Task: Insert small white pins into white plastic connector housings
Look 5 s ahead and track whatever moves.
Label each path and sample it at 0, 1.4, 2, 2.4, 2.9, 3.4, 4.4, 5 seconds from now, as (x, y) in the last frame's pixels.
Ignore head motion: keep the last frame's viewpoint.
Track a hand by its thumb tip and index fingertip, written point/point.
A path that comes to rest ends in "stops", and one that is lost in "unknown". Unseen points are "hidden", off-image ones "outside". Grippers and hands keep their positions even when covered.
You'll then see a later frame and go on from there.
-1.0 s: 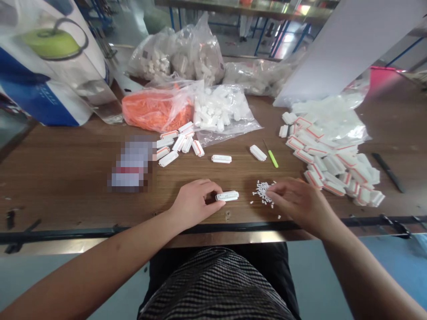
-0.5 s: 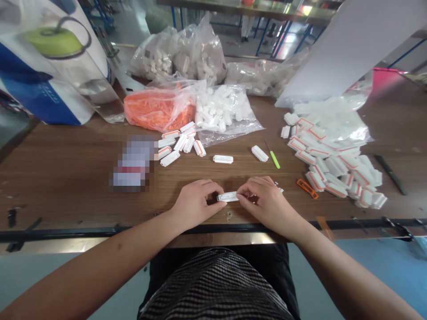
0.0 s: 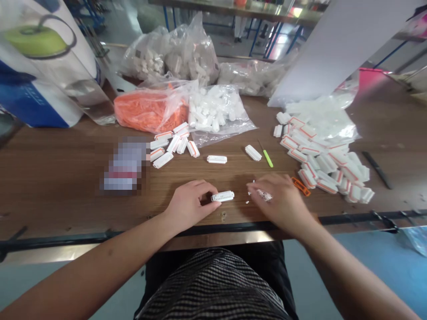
right hand: (252, 186)/(249, 190) (277, 177)/(276, 184) (277, 179)/(276, 186) (238, 194)/(238, 201) (232, 194)/(234, 203) (231, 200)/(229, 202) (268, 181)/(270, 187) (234, 193)/(236, 199)

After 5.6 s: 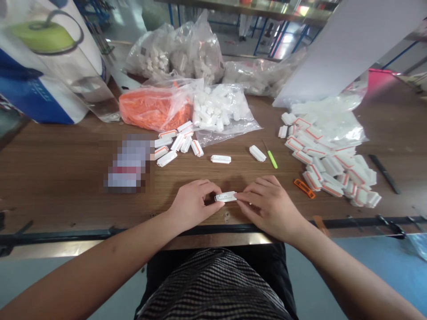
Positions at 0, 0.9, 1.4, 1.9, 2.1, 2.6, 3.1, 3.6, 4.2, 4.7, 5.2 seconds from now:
green-handled pick tool: (272, 157) (272, 159) (274, 144) (256, 161) (257, 160) (275, 180) (262, 186) (262, 186) (253, 181) (259, 185) (257, 186)
left hand: (221, 201)/(221, 197) (219, 198)/(223, 192) (230, 194)/(230, 187) (223, 197)/(224, 187) stops
right hand: (240, 198)/(235, 199) (273, 155)/(274, 157) (278, 149)/(275, 148) (251, 162)/(245, 160) (251, 158)/(250, 168) (248, 168)/(244, 188) (240, 171)/(235, 192) (239, 172)/(235, 194) (231, 170)/(232, 192) (237, 170)/(234, 192) (234, 173)/(232, 194)

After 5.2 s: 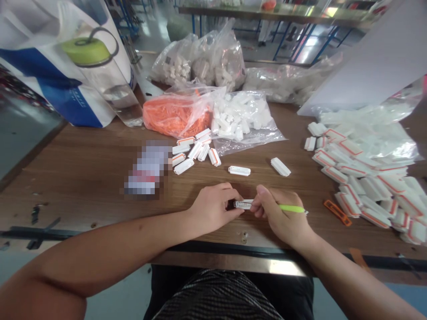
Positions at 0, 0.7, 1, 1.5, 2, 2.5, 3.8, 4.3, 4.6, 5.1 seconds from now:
green-handled pick tool: (284, 207) (286, 211) (288, 211) (283, 211) (285, 211) (287, 212) (292, 216) (290, 215) (286, 211) (288, 208)

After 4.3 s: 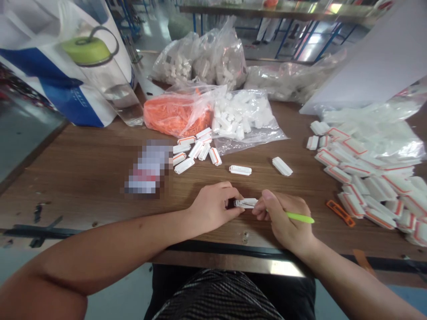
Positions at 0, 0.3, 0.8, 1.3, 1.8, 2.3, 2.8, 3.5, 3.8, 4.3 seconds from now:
green-handled pick tool: (292, 215) (287, 211) (290, 208) (290, 207) (289, 209) (293, 204) (286, 204) (294, 207) (288, 206) (289, 209)
right hand: (263, 193)/(256, 214) (260, 189)/(255, 211) (263, 187)/(256, 211) (263, 185)/(257, 210) (263, 186)/(257, 210) (266, 184)/(258, 209) (262, 184)/(255, 207) (267, 185)/(259, 210) (262, 186)/(257, 210) (262, 188)/(257, 211)

